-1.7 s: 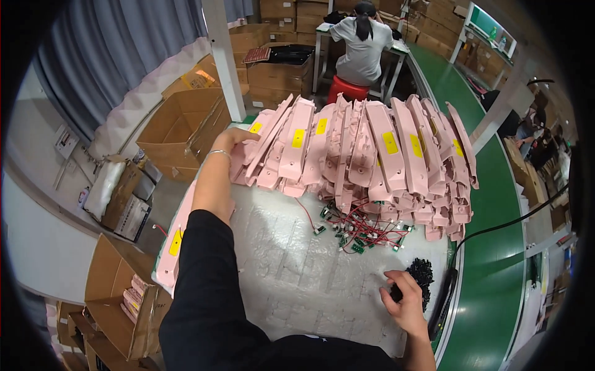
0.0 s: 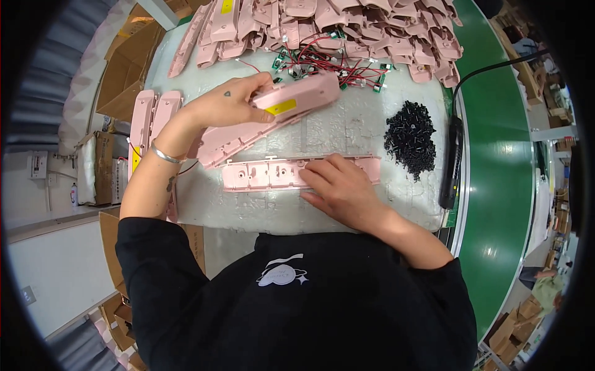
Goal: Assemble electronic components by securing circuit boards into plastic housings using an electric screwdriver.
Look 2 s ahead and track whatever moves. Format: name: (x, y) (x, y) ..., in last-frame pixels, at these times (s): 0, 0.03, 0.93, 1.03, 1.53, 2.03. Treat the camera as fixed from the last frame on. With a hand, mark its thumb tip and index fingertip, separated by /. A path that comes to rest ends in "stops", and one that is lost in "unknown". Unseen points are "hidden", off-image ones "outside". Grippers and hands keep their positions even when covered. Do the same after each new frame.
pink plastic housing with yellow label: (277, 104) (278, 107) (265, 84) (251, 74) (266, 121) (288, 135)
long pink plastic housing shell: (256, 134) (255, 135) (275, 118) (277, 126) (397, 72) (312, 86)
left hand: (272, 121)/(267, 100) (272, 122)/(268, 100) (241, 113)/(236, 88) (229, 109)/(220, 83) (244, 116)/(246, 112) (277, 125)/(286, 109)
right hand: (316, 189)/(309, 173) (316, 189)/(310, 173) (287, 134)/(285, 128) (295, 130)/(296, 124) (404, 52)/(401, 35) (319, 78)/(304, 68)

